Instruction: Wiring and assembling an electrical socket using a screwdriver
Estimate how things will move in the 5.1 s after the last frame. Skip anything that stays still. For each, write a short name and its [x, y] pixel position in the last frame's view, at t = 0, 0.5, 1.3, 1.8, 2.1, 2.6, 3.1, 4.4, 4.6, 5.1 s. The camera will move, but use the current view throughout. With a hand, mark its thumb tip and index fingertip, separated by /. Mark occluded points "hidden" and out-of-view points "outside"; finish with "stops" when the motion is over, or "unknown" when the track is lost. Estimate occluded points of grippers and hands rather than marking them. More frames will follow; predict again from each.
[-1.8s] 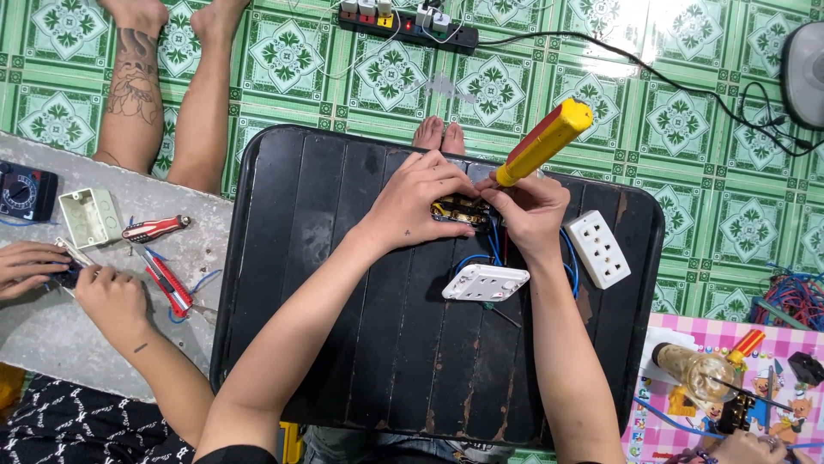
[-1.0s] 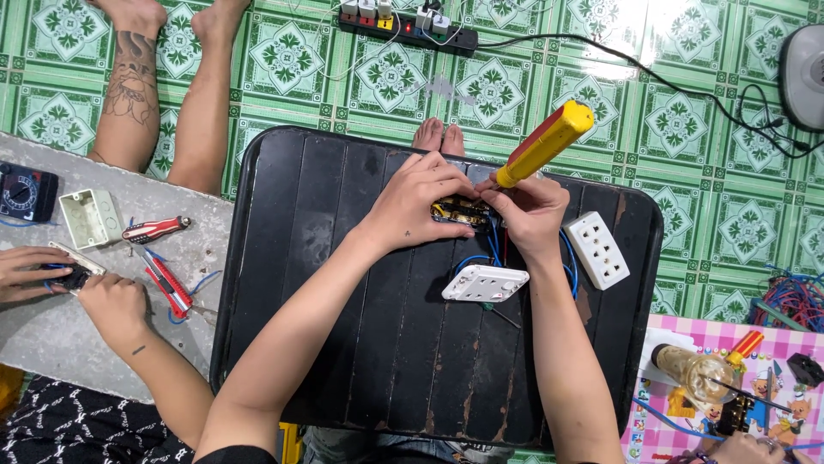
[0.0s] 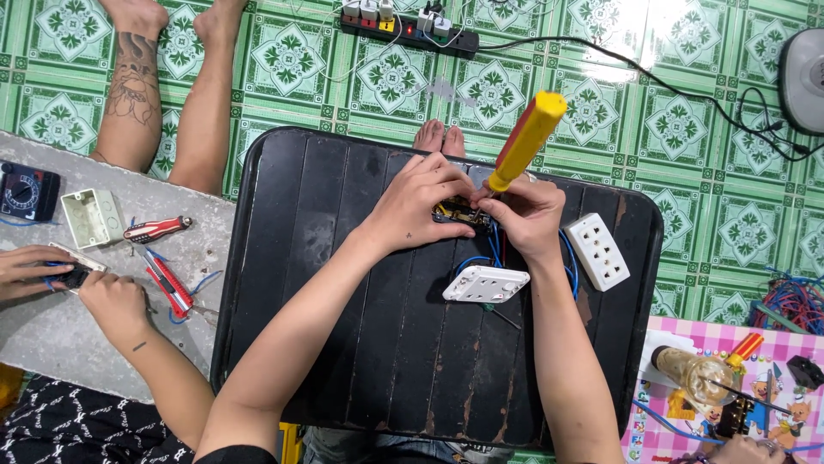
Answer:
large yellow and red screwdriver: [523, 147] [527, 167] [536, 175] [533, 170] [535, 175] [516, 194] [518, 193] [525, 199] [523, 190] [514, 183]
right hand: [473, 204]/[483, 187] [469, 212]/[479, 198] [477, 210]/[485, 206] [473, 210]/[482, 204] [480, 211]/[483, 206] [476, 214]/[483, 215] [482, 215]/[484, 205] [511, 220]/[521, 163] [491, 216]/[499, 180] [484, 215]/[484, 179]

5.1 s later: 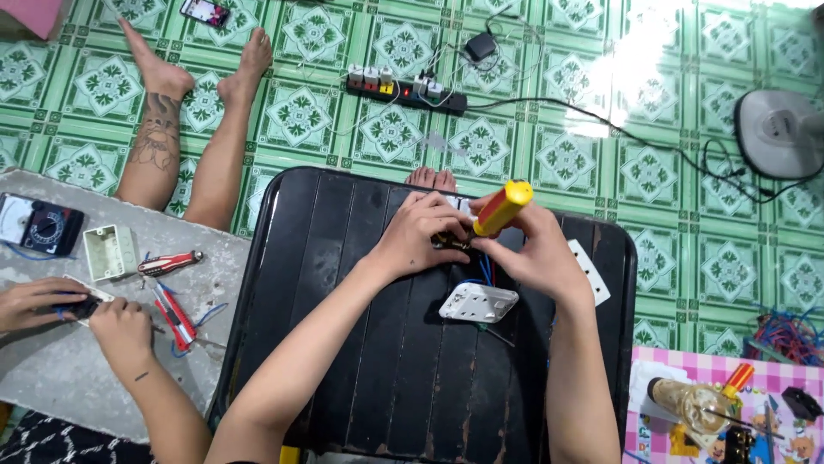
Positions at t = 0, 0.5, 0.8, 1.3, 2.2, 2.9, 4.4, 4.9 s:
large yellow and red screwdriver: [498, 211] [497, 224] [528, 230] [515, 218] [507, 218] [513, 210] [631, 182] [691, 328]
left hand: [472, 258]/[459, 240] [471, 256]/[454, 242] [470, 257]/[455, 242] [470, 260]/[458, 244] [472, 260]/[459, 244] [471, 259]/[459, 244] [470, 244]/[467, 244] outside/[469, 437]
right hand: [475, 240]/[472, 209] [465, 252]/[471, 230] [460, 257]/[478, 248] [464, 246]/[471, 238] [463, 247]/[475, 242] [463, 244]/[472, 232] [533, 234]/[541, 217] [586, 323]/[601, 308]

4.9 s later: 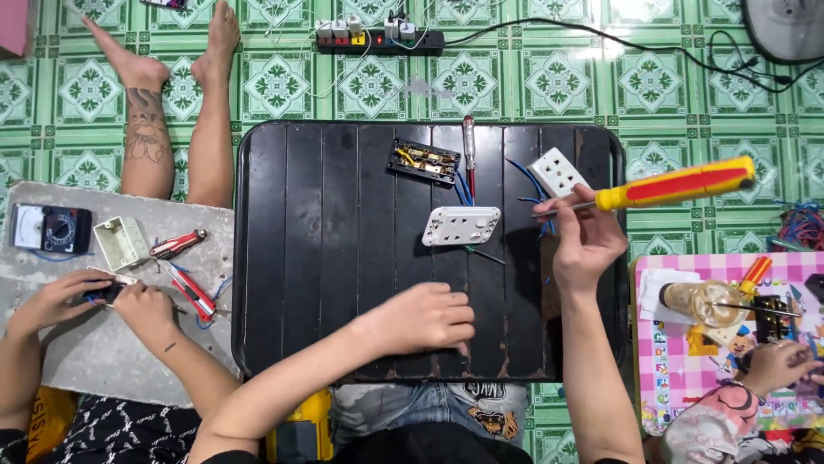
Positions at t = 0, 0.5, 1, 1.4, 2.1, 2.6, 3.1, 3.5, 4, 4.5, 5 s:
large yellow and red screwdriver: [663, 186] [611, 191] [592, 159] [481, 151] [479, 161] [472, 168] [473, 169] [460, 184] [436, 171] [420, 167] [418, 160]
black socket base with brass terminals: [424, 162] [426, 165] [441, 201] [431, 201] [431, 204] [431, 202] [431, 202] [427, 202] [434, 204] stops
white socket faceplate with blue wires: [461, 226] [461, 226] [485, 260] [471, 256] stops
left hand: [475, 353]/[460, 329] [409, 190]/[413, 132] [425, 226]/[426, 177] [429, 221]/[421, 187] [428, 220]/[420, 191] [431, 218]/[421, 189] [431, 218]/[424, 190] [431, 217]/[422, 190] [432, 218]/[426, 190] [429, 221]/[424, 192] [424, 187]/[429, 183]
right hand: [561, 207]/[574, 187] [527, 210]/[539, 187] [493, 180]/[507, 156] [439, 179]/[454, 158] [435, 184]/[453, 159] [437, 189]/[449, 166] [440, 190]/[453, 167] [422, 198]/[431, 165] [430, 183]/[443, 126] [422, 173]/[411, 166] [421, 166]/[398, 132]

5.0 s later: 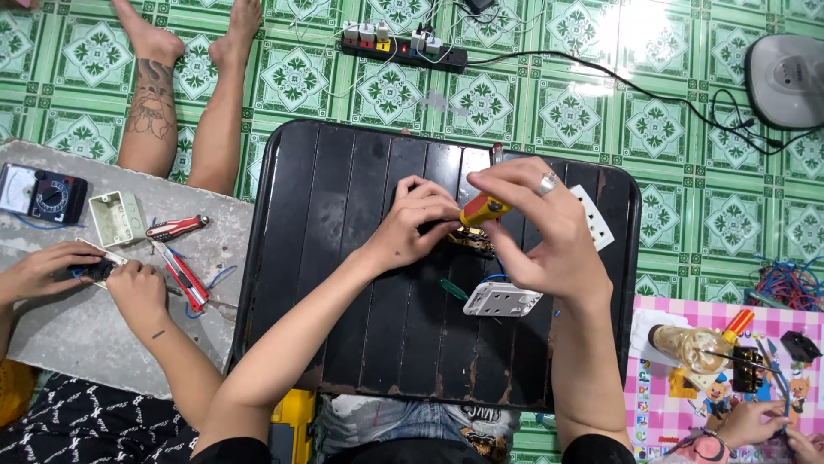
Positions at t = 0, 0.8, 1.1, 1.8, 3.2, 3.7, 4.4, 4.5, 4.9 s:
large yellow and red screwdriver: [483, 209] [496, 219] [484, 202] [495, 202] [491, 201] [490, 197] [483, 197] [481, 194] [489, 193]
left hand: [459, 223]/[465, 220] [467, 226]/[467, 223] [463, 230]/[459, 207] [449, 251]/[463, 218] [457, 240]/[466, 221] [450, 218]/[462, 215] [453, 226]/[453, 220] [458, 231]/[453, 217] [447, 206]/[457, 210]
right hand: [482, 213]/[469, 179] [463, 213]/[491, 139] [455, 207]/[491, 136] [470, 201]/[483, 148] [468, 206]/[487, 145] [468, 203]/[489, 139] [453, 213]/[486, 133] [454, 216]/[477, 141] [460, 215]/[485, 136]

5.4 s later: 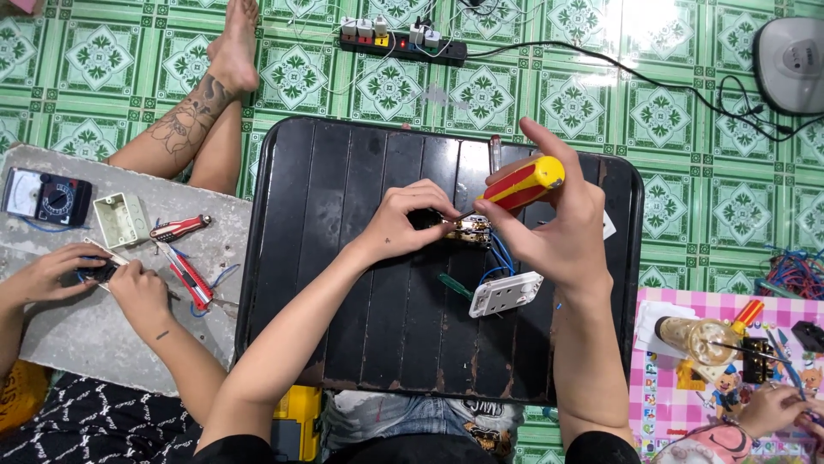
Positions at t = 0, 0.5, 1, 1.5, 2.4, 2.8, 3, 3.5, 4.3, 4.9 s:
large yellow and red screwdriver: [520, 187] [626, 200] [654, 212] [557, 317] [547, 294] [560, 291] [565, 288] [563, 281] [563, 287] [565, 288]
white socket faceplate with blue wires: [505, 294] [505, 294] [505, 294] [504, 304] [521, 269] [537, 262] [540, 262] [535, 261] [529, 268] [531, 270]
left hand: [447, 229]/[455, 218] [465, 249]/[467, 244] [465, 293]/[482, 271] [438, 214]/[444, 206] [467, 283]/[470, 291] [475, 311]/[474, 314] [489, 292]/[484, 300] [494, 329]/[486, 326] [480, 338]/[490, 337] [495, 303]/[509, 300]
right hand: [479, 204]/[525, 122] [567, 203]/[685, 126] [589, 215]/[718, 137] [524, 328]/[535, 289] [531, 310]/[540, 258] [539, 304]/[553, 257] [535, 302]/[553, 257] [530, 297]/[551, 254] [528, 303]/[552, 258] [529, 305]/[554, 257]

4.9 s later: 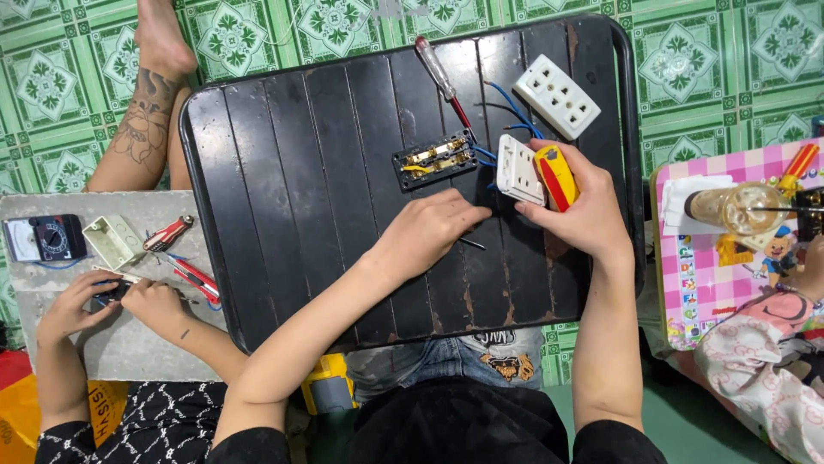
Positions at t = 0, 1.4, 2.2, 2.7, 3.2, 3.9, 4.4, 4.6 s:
large yellow and red screwdriver: [556, 179] [484, 118] [427, 130] [416, 123] [405, 128] [422, 124] [444, 130] [443, 118]
white socket faceplate with blue wires: [520, 170] [480, 210] stops
left hand: [471, 218]/[486, 211] [432, 176]/[423, 134] [433, 176]/[421, 135] [432, 174]/[420, 134] [426, 170]/[399, 144] [402, 152]/[399, 148] [400, 148]/[396, 150] [400, 146]/[396, 148]
right hand: [520, 210]/[536, 147] [478, 142]/[523, 71] [428, 158]/[448, 107] [408, 135]/[434, 93] [417, 146]/[399, 103] [418, 151]/[405, 136] [425, 159]/[400, 135] [427, 157]/[399, 142]

